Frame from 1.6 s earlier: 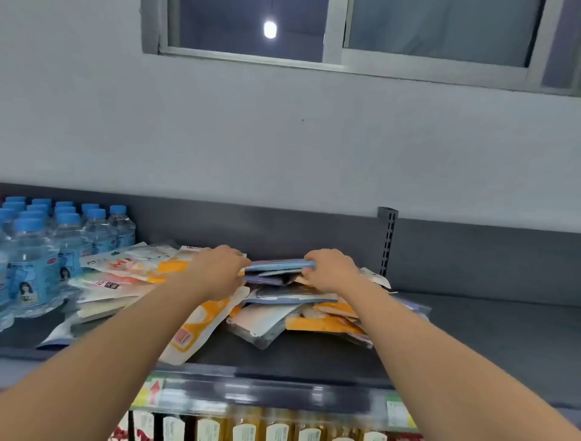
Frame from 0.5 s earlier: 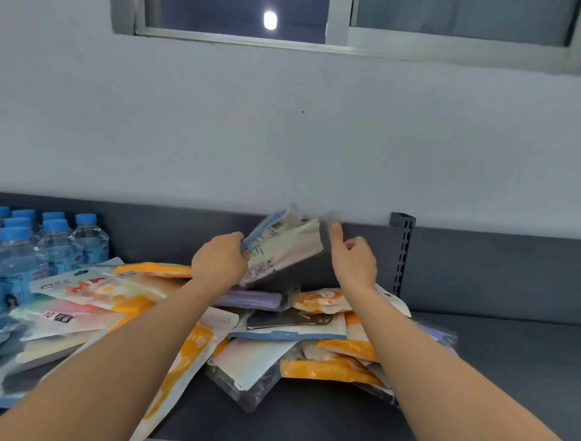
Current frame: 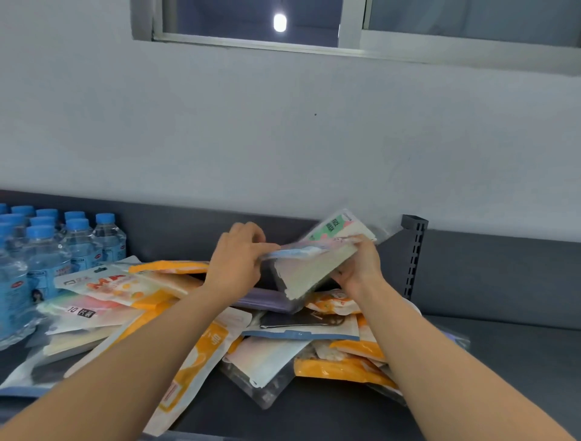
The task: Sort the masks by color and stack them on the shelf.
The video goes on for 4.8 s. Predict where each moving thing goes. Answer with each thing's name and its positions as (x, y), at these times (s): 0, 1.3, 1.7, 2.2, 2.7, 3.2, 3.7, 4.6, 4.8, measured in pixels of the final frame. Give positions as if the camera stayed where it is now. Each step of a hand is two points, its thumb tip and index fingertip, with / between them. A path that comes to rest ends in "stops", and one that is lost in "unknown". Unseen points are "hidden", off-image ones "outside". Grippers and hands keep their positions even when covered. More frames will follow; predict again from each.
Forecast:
pale green mask pack: (318, 264) (286, 246) (286, 256) (340, 225) (332, 224) (319, 220) (347, 233) (365, 245) (394, 252)
blue and pink mask pack: (304, 249) (321, 230) (319, 234) (304, 233) (305, 228) (297, 213) hidden hidden hidden
purple and pink mask pack: (268, 300) (253, 264) (234, 234) (235, 226) (274, 247) (268, 242) (304, 245) (319, 261) (336, 264)
pastel mask pack with green label: (263, 362) (263, 362) (263, 362) (263, 362) (263, 362) (263, 362) (263, 362) (252, 361) (256, 346)
left hand: (252, 258)/(277, 247) (235, 264)/(241, 264) (204, 209)/(208, 227) (193, 203)/(211, 208) (272, 254)/(287, 227) (285, 246)/(246, 200) (244, 301)/(237, 296) (273, 375)/(269, 318) (251, 325)/(256, 321)
right hand: (342, 242)/(334, 235) (336, 237)/(332, 239) (333, 240)/(333, 241) (319, 235)/(322, 226) (310, 233)/(307, 228) (286, 229)/(282, 234) (314, 248)/(325, 244) (329, 264)/(358, 271) (349, 266)/(370, 272)

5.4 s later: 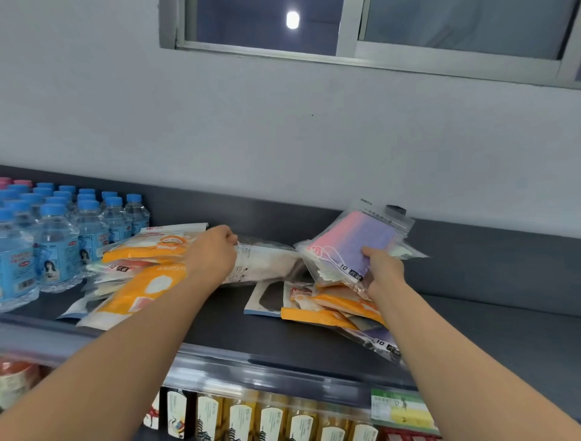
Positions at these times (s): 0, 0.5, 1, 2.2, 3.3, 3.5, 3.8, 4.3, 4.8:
pale green mask pack: (402, 251) (400, 257) (363, 244) hidden hidden hidden hidden hidden hidden
purple and pink mask pack: (352, 244) (349, 250) (312, 257) (365, 241) hidden hidden hidden hidden hidden
pastel mask pack with green label: (261, 262) (243, 267) (299, 200) (330, 231) outside outside outside outside outside
left hand: (227, 234)/(230, 243) (199, 238)/(206, 246) (266, 203)/(270, 208) (335, 248)/(308, 234) outside outside outside outside outside
right hand: (357, 251)/(364, 252) (353, 256)/(360, 259) (323, 256)/(330, 256) (346, 249)/(364, 245) outside outside outside outside outside

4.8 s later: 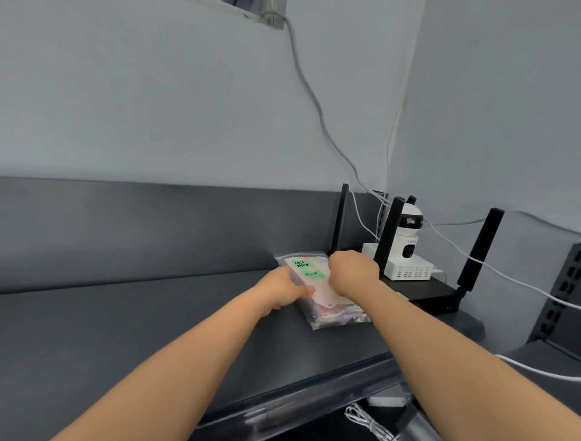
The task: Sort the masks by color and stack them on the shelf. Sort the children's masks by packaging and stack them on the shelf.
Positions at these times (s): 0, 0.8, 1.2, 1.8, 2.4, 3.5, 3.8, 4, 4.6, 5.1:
left hand: (313, 287)/(307, 278) (6, 330)/outside outside unknown
right hand: (344, 273)/(336, 274) (105, 309)/(98, 302) outside outside outside outside outside unknown

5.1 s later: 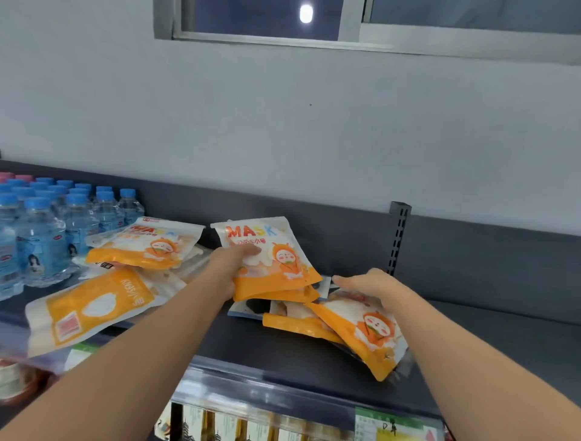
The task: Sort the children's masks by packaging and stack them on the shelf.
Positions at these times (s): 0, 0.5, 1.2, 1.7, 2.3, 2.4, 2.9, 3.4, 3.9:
orange cartoon children's mask pack: (281, 294) (287, 306) (240, 305) (207, 285) (215, 290) (214, 286) hidden hidden hidden
orange cartoon children's mask pack: (266, 256) (276, 266) (241, 225) (180, 212) (243, 207) (246, 204) hidden hidden hidden
orange cartoon children's mask pack: (365, 329) (374, 322) (282, 275) (227, 237) (237, 253) (237, 247) (261, 230) (348, 228) (514, 277)
orange cartoon children's mask pack: (147, 243) (147, 243) (147, 243) (147, 243) (162, 243) (168, 238) (224, 208) (297, 209) (437, 251)
left hand: (266, 252)/(252, 250) (273, 263)/(262, 260) (274, 259)/(270, 249) (203, 202)/(200, 223) (169, 248)/(116, 231) (170, 238)/(134, 230) (226, 202)/(244, 227) (331, 240)/(317, 230) (501, 281)/(469, 280)
right hand: (330, 277)/(362, 281) (374, 266)/(361, 265) (278, 207)/(279, 197) (239, 229)/(243, 232) (245, 242)/(250, 244) (247, 237)/(251, 240) (275, 219)/(281, 222) (362, 237)/(375, 233) (546, 269)/(555, 275)

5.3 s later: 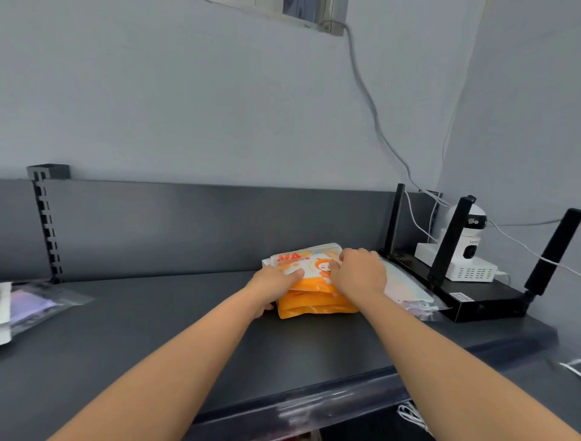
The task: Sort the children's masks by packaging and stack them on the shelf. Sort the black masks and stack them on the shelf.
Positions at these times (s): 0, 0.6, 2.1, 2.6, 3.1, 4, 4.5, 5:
orange cartoon children's mask pack: (310, 277) (320, 267) stops
left hand: (301, 266)/(278, 268) (207, 297)/(192, 305) outside outside outside outside outside outside
right hand: (335, 255)/(343, 259) (254, 266)/(258, 251) outside outside outside outside outside outside

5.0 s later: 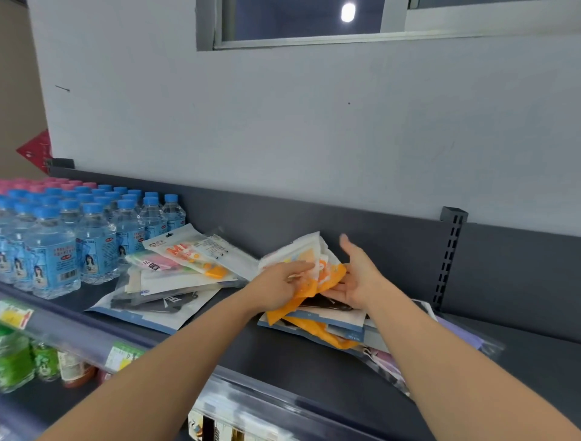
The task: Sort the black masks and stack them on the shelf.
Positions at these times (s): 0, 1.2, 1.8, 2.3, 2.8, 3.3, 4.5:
orange and white KN95 children's mask pack: (322, 268) (390, 278) (383, 294) (356, 289) (379, 269) (384, 272) (381, 279)
orange cartoon children's mask pack: (295, 273) (436, 247) (416, 264) (392, 258) (425, 240) (429, 244) (422, 246)
black mask in white and blue pack: (331, 311) (384, 294) (367, 304) (350, 309) (357, 319) (383, 343) (386, 318)
left hand: (301, 278)/(314, 260) (347, 274)/(340, 269) (327, 274)/(318, 273) (310, 278)/(303, 278) (326, 258)/(336, 245) (380, 345)/(354, 299) (352, 303)/(334, 282)
right hand: (329, 245)/(320, 265) (451, 256)/(457, 255) (430, 276)/(427, 279) (412, 268)/(397, 272) (441, 255)/(432, 257) (444, 258)/(436, 260) (436, 260)/(428, 261)

